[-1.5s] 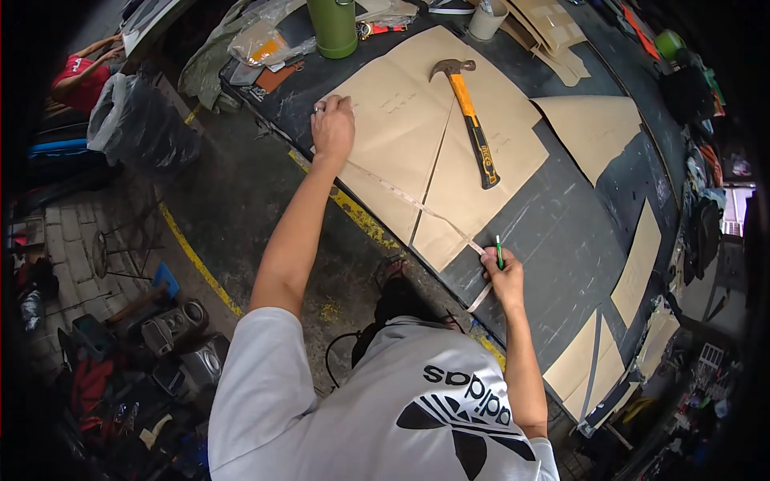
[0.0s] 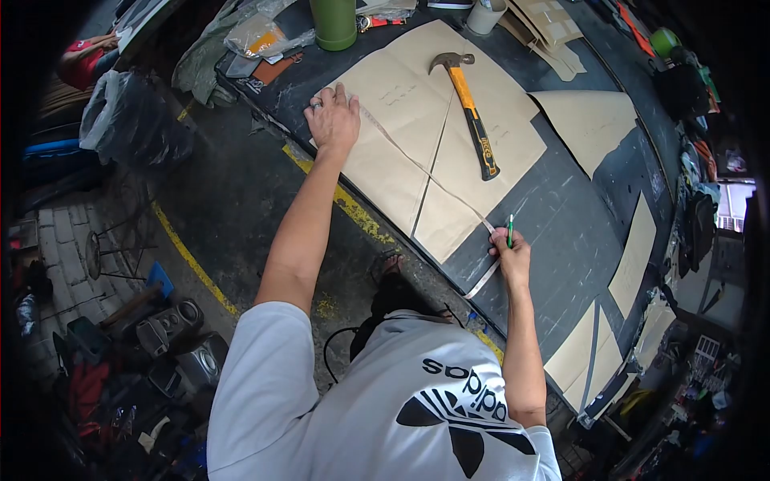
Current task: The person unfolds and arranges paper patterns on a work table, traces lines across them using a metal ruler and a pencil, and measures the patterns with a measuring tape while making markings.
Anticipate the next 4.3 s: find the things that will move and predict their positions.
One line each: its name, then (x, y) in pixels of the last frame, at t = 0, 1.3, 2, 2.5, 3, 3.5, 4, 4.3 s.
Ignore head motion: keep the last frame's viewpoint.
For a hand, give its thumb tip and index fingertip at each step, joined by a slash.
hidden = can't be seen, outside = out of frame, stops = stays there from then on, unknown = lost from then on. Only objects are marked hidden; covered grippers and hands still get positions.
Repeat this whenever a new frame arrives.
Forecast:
pink measuring tape: (433, 180) (491, 258) (512, 287) (513, 288) (559, 350) (570, 370) (580, 387) (580, 387)
green pencil: (510, 231) (544, 308) (572, 355) (569, 344) (572, 346) (580, 368) (596, 402) (593, 400)
left hand: (355, 99)/(338, 85) (353, 98)/(335, 84) (351, 95)/(332, 79) (558, 349)/(567, 340) (553, 382)/(567, 363) (558, 380)/(571, 361) (556, 374)/(569, 359) (558, 373)/(569, 359)
right hand: (494, 232)/(493, 231) (530, 310)/(528, 309) (561, 359)/(565, 361) (560, 356)/(563, 353) (561, 360)/(563, 356) (571, 378)/(571, 375) (589, 404)/(587, 407) (588, 403)/(586, 405)

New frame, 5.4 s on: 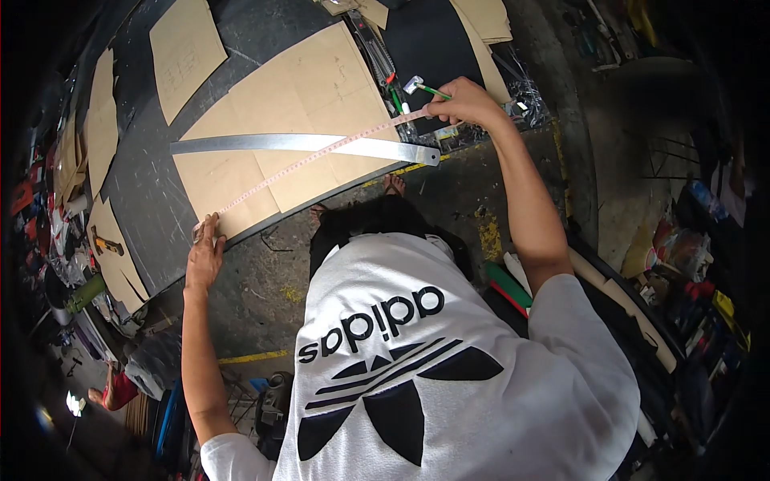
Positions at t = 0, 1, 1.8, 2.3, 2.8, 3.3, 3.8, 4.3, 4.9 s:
pink measuring tape: (306, 161) (304, 161) (302, 162) (302, 162) (302, 162) (300, 163) (298, 164) (295, 168) (275, 177)
green pencil: (434, 91) (435, 88) (436, 87) (437, 85) (436, 84) (436, 84) (435, 83) (453, 79) (286, 102)
left hand: (219, 238)/(214, 213) (220, 239)/(214, 212) (220, 239)/(213, 213) (221, 240)/(213, 212) (223, 240)/(214, 213) (224, 242)/(214, 213) (227, 242)/(214, 213) (232, 243)/(213, 215) (236, 242)/(211, 217)
right hand: (426, 113)/(437, 113) (425, 111)/(433, 112) (426, 109)/(434, 111) (426, 108)/(433, 110) (426, 108)/(432, 110) (425, 107)/(432, 109) (426, 106)/(434, 110) (437, 89)/(438, 95) (264, 106)/(267, 113)

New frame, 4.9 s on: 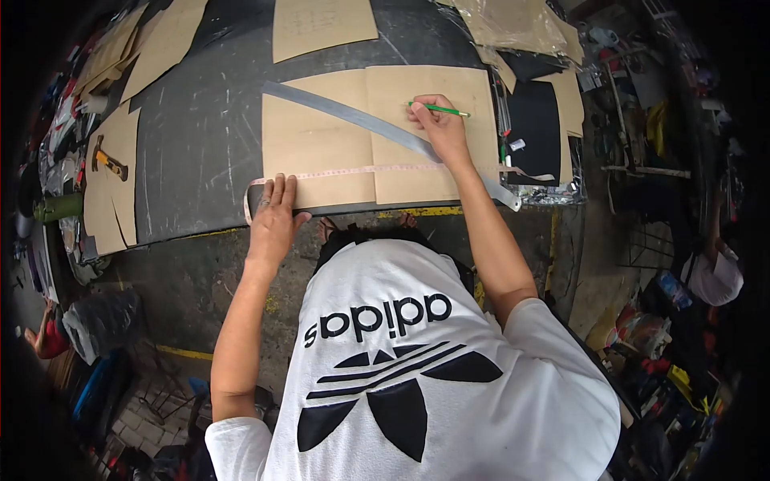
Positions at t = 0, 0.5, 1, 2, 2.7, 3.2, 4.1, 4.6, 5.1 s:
pink measuring tape: (383, 168) (370, 169) (372, 168) (376, 168) (378, 169) (420, 166) (367, 172) (371, 170) (378, 170)
green pencil: (440, 109) (424, 106) (424, 108) (423, 108) (443, 94) (379, 151) (398, 308) (370, 255) (309, 145)
right hand: (421, 102)/(413, 108) (399, 101)/(409, 103) (401, 103)/(410, 104) (400, 104)/(411, 105) (418, 83)/(423, 87) (370, 155)/(362, 159) (391, 315)/(396, 316) (362, 256)/(363, 262) (286, 152)/(296, 129)

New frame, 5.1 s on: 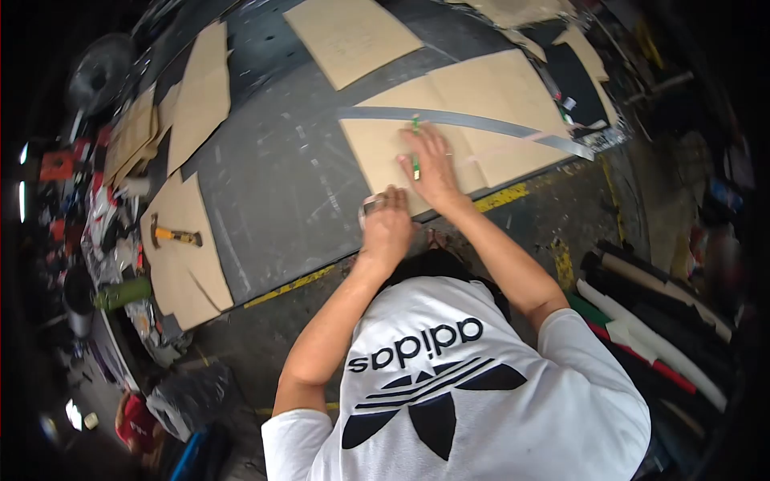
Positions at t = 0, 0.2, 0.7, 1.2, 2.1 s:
left hand: (415, 226)/(401, 190) (409, 226)/(397, 195) outside unknown

